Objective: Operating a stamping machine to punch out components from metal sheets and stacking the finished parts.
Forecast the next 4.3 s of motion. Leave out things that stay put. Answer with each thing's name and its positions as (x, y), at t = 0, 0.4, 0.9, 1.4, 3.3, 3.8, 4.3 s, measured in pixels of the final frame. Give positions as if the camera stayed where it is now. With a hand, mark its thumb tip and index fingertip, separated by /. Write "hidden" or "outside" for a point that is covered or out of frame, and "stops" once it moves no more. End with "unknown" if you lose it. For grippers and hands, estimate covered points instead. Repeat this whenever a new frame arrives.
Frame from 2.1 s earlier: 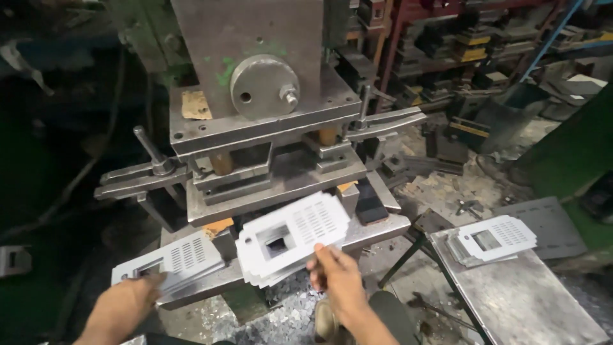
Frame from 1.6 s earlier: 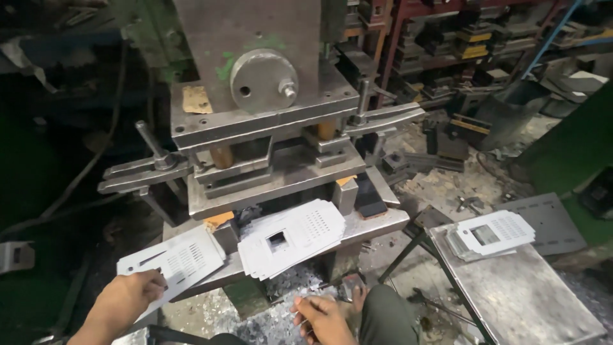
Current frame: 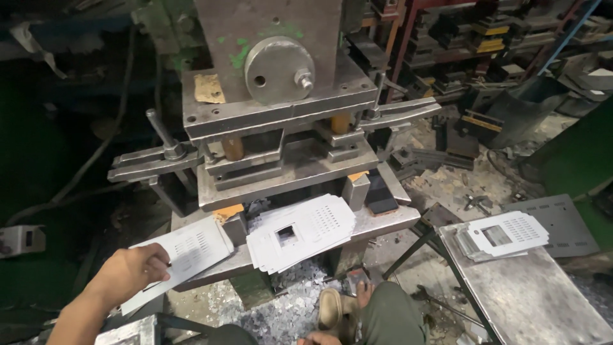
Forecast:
slotted metal plate: (180, 257) (177, 261) (201, 241) (235, 215) hidden (301, 181) (301, 239)
slotted metal plate: hidden hidden hidden (160, 290) (160, 290) (160, 290) (286, 201)
left hand: (165, 275)/(162, 266) (133, 300)/(129, 312) unknown
right hand: (353, 314)/(358, 311) (356, 278)/(367, 274) (357, 279)/(368, 274) (310, 271)/(300, 277) (304, 158)/(297, 157) (325, 193)/(319, 201) (302, 238)/(297, 245)

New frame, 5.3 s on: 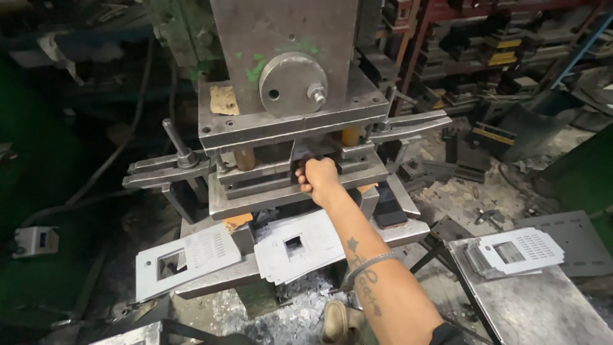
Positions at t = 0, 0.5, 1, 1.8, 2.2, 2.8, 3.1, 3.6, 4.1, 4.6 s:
stack of corner-notched metal plates: (305, 247) (305, 247) (305, 247) (312, 241) (316, 254) (333, 293) (327, 269) (308, 223) (310, 203) (312, 209)
slotted metal plate: hidden hidden (306, 224) (312, 239) hidden hidden hidden hidden hidden hidden
right hand: (308, 166)/(303, 166) (312, 164)/(305, 163) (333, 236)/(329, 243) (337, 270)/(324, 276) (328, 253)/(312, 250) (336, 289)/(322, 296) (327, 279)/(331, 270) (316, 255)/(321, 228) (322, 236)/(320, 211) (322, 241)/(321, 213)

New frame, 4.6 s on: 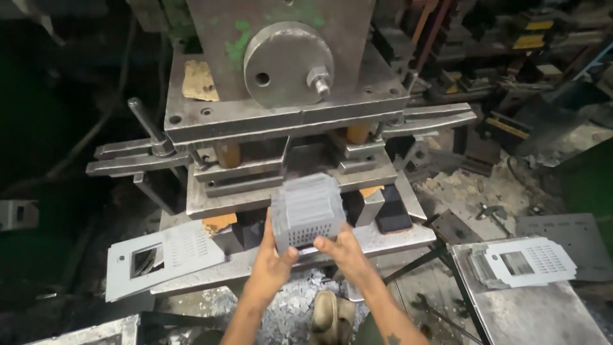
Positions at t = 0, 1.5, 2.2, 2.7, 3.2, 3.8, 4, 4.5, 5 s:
stack of corner-notched metal plates: (306, 213) (305, 196) (308, 213) (267, 220) (185, 263) (301, 245) (306, 245) (305, 237) (303, 238)
left hand: (294, 251)/(272, 210) (297, 213)/(288, 197) (299, 245)/(279, 210) (261, 261)/(244, 234) (213, 266)/(208, 267) (306, 212)/(294, 245) (305, 221)/(269, 213) (302, 239)/(276, 208) (279, 262)/(285, 264)
right hand: (316, 240)/(318, 205) (317, 212)/(313, 197) (330, 240)/(325, 212) (279, 251)/(283, 213) (200, 274)/(211, 265) (323, 223)/(312, 238) (325, 231)/(344, 245) (320, 232)/(344, 224) (321, 224)/(325, 212)

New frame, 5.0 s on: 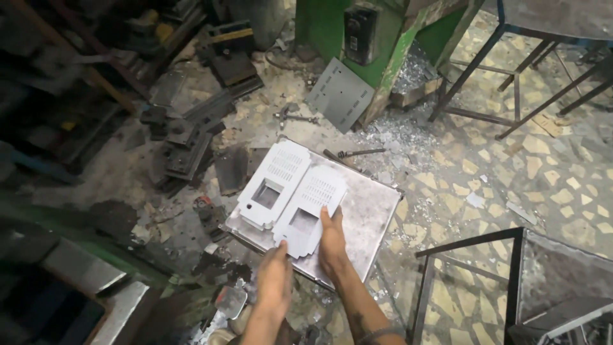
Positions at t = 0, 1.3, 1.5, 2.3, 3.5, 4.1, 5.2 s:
stack of corner-notched metal plates: (310, 211) (519, 293) stops
stack of rectangular slotted metal blanks: hidden hidden outside outside (114, 238) (153, 215) (161, 231)
right hand: (325, 208)/(328, 198) (356, 264)/(370, 259) (352, 286)/(357, 276) (378, 298)/(376, 289) (365, 304)/(362, 299) (357, 307)/(354, 299) (362, 306)/(358, 297)

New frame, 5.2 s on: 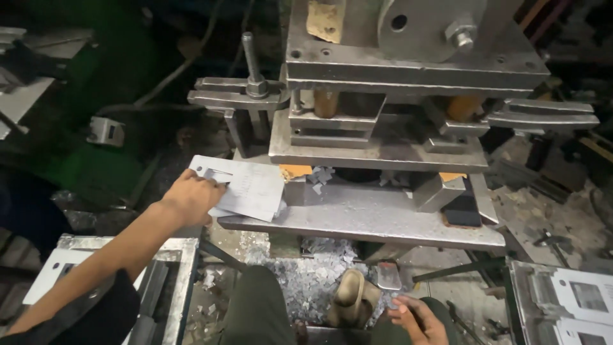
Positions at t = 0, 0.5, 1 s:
left hand: (206, 224)/(219, 191) (217, 220)/(221, 197) (197, 160)/(194, 181)

